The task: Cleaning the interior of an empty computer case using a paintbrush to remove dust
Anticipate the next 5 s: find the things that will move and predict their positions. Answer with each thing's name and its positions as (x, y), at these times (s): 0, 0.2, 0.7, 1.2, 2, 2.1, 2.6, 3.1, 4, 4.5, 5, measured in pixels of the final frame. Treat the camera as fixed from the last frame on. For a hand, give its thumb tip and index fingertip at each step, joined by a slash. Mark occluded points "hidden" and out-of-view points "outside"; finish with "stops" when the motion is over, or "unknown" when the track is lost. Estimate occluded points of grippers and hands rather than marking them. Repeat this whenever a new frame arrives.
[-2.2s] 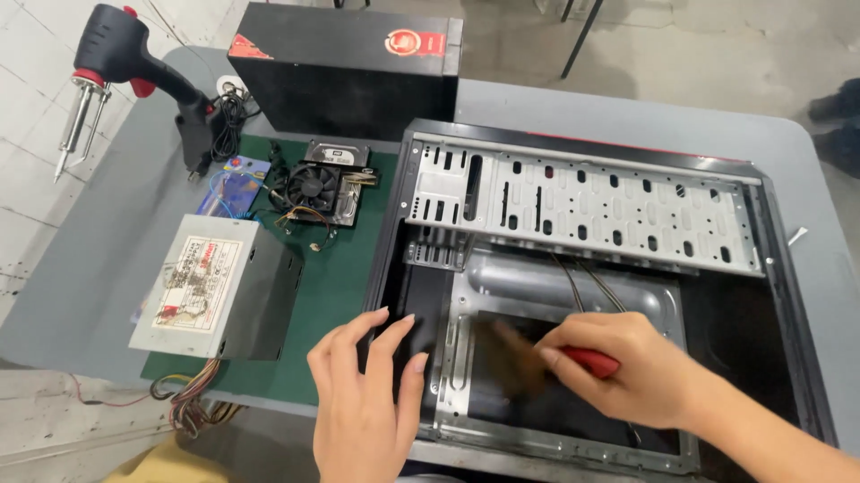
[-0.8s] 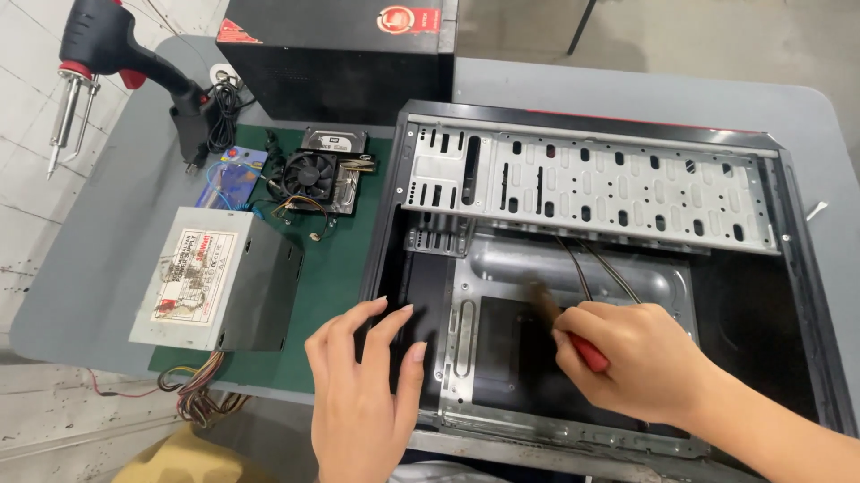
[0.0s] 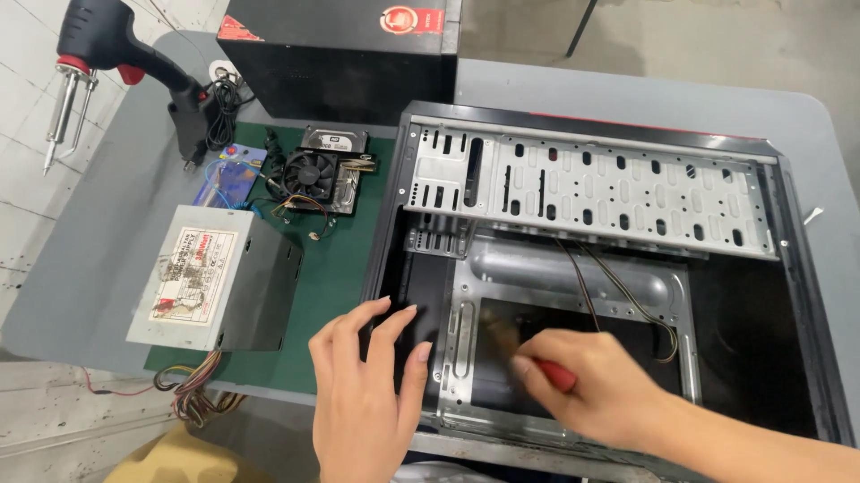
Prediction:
red-handled paintbrush: (524, 353) (504, 362) (532, 350) (566, 337) (546, 332) (546, 331) (501, 357) (490, 378) (517, 318) (546, 304) (497, 325)
right hand: (520, 366)/(524, 375) (520, 356)/(505, 361) (527, 358)/(532, 368) (570, 331)/(579, 348) (548, 328)/(560, 340) (545, 328)/(572, 360) (515, 341)/(492, 355) (500, 354)/(478, 373) (520, 352)/(516, 338) (546, 323)/(544, 308) (509, 355)/(492, 329)

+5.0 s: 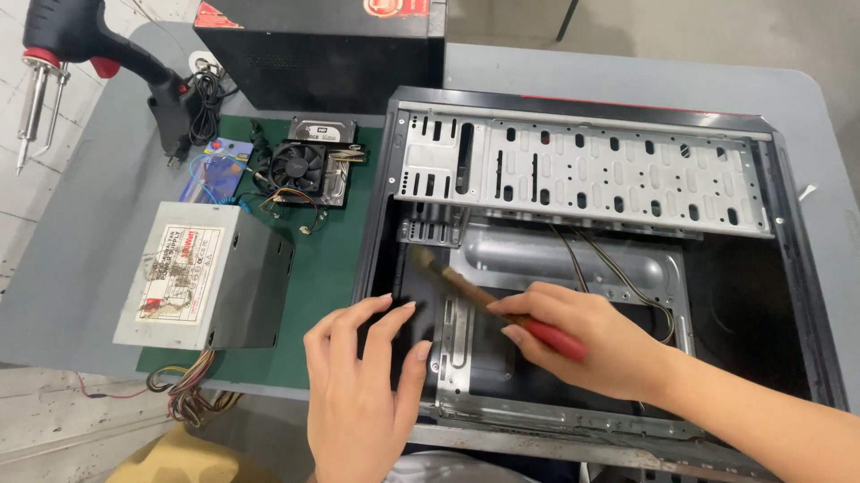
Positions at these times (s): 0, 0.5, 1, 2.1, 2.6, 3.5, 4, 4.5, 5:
red-handled paintbrush: (497, 307) (490, 322) (486, 311) (472, 337) (487, 275) (516, 341) (519, 312) (529, 288) (545, 278)
left hand: (421, 341)/(409, 308) (425, 338)/(413, 307) (425, 341)/(413, 307) (386, 332)/(399, 301) (393, 333)/(405, 300) (401, 333)/(404, 302) (403, 331)/(406, 300) (404, 334)/(406, 302) (410, 336)/(410, 303)
right hand: (510, 337)/(493, 312) (507, 306)/(485, 316) (501, 323)/(494, 317) (495, 336)/(474, 332) (502, 295)/(490, 273) (530, 320)/(518, 344) (522, 334)/(522, 340) (536, 322)/(536, 322) (550, 303)/(550, 303)

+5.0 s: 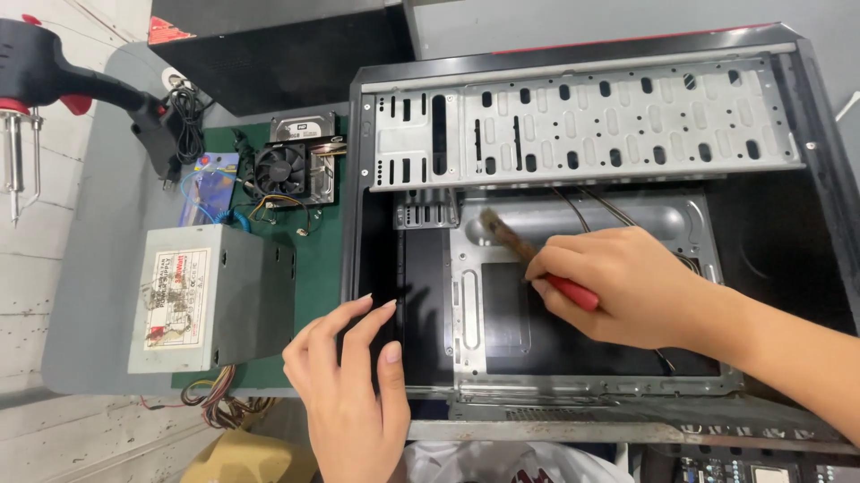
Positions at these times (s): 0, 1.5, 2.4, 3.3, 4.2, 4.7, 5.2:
red-handled paintbrush: (535, 259) (537, 271) (517, 297) (488, 363) (532, 281) (528, 283) (523, 301)
left hand: (387, 346)/(390, 307) (389, 344)/(389, 305) (391, 343)/(388, 307) (405, 323)/(394, 294) (418, 333)/(403, 298) stops
right hand: (543, 286)/(543, 286) (541, 292)/(539, 290) (530, 296)/(519, 296) (493, 355)/(490, 365) (533, 318)/(530, 310) (528, 321)/(527, 317) (526, 327)/(517, 327)

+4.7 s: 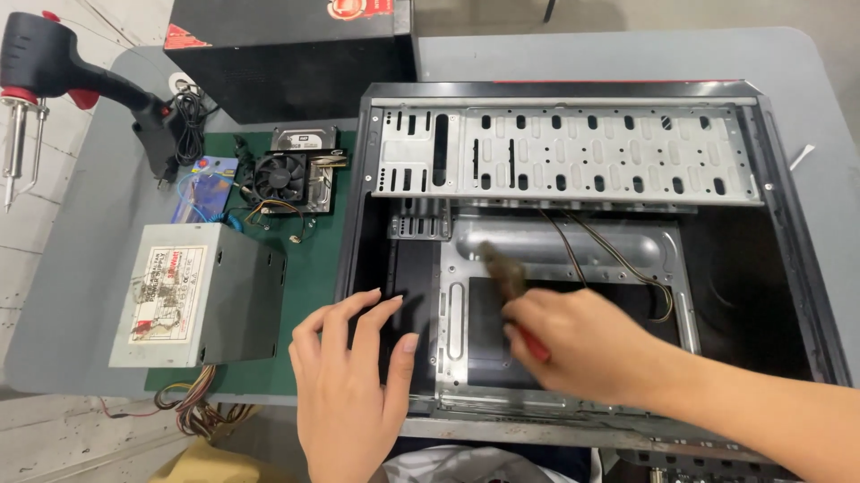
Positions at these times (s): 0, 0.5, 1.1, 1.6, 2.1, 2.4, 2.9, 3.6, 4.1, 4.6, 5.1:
red-handled paintbrush: (515, 298) (509, 314) (492, 333) (496, 346) (485, 328) (501, 334) (484, 358) (577, 264) (513, 261) (557, 275) (541, 334)
right hand: (513, 334)/(512, 330) (512, 338)/(503, 339) (490, 341)/(491, 348) (506, 325)/(492, 343) (500, 327)/(485, 335) (500, 337)/(498, 343) (493, 358)/(482, 358) (587, 279)/(612, 289) (525, 306)/(512, 273) (557, 291)/(587, 298) (528, 314)/(564, 345)

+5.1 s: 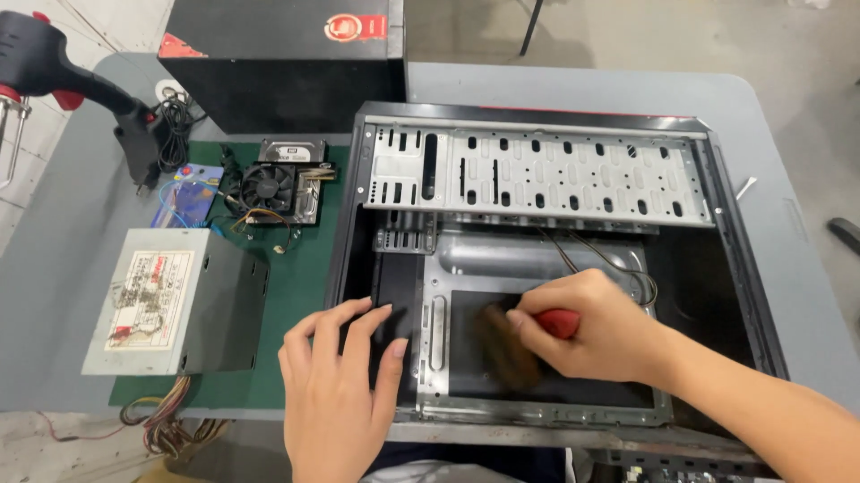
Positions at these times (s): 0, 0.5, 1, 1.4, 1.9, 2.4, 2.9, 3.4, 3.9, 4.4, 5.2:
red-handled paintbrush: (524, 335) (477, 345) (460, 346) (542, 302) (529, 302) (548, 293) (477, 329) (475, 359) (486, 338) (515, 276) (461, 347)
left hand: (397, 341)/(385, 312) (396, 342)/(384, 313) (396, 342)/(384, 311) (399, 340)/(384, 311) (366, 335)/(365, 303) stops
right hand: (512, 316)/(545, 345) (485, 341)/(485, 357) (479, 328)/(467, 346) (522, 300)/(556, 318) (523, 290)/(536, 308) (537, 293)/(555, 310) (497, 322)/(476, 330) (493, 348)/(475, 369) (481, 363)/(485, 363) (513, 296)/(516, 295) (471, 359)/(459, 356)

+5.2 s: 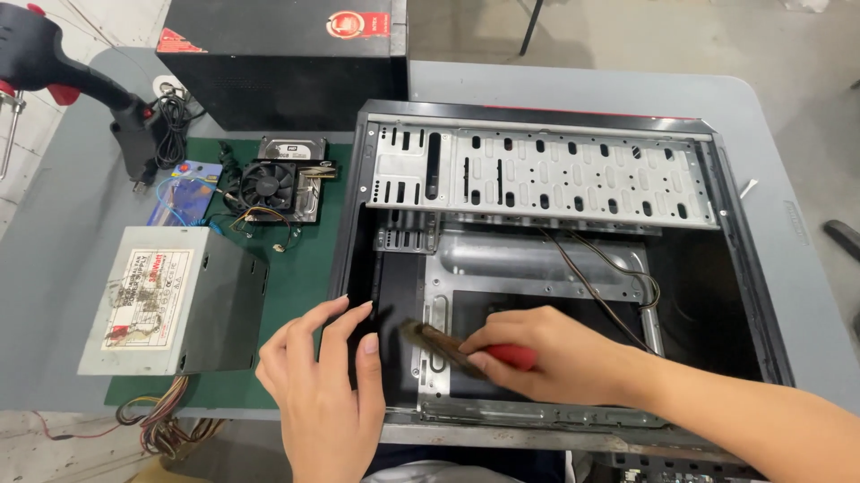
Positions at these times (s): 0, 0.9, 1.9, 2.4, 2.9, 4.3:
red-handled paintbrush: (465, 352) (471, 323) (463, 355) (468, 361) (477, 357) (516, 309)
right hand: (475, 365)/(462, 361) (480, 364)/(467, 345) (468, 387)/(462, 375) (472, 371)/(467, 371) (477, 367)/(478, 373) (515, 307)/(521, 321)

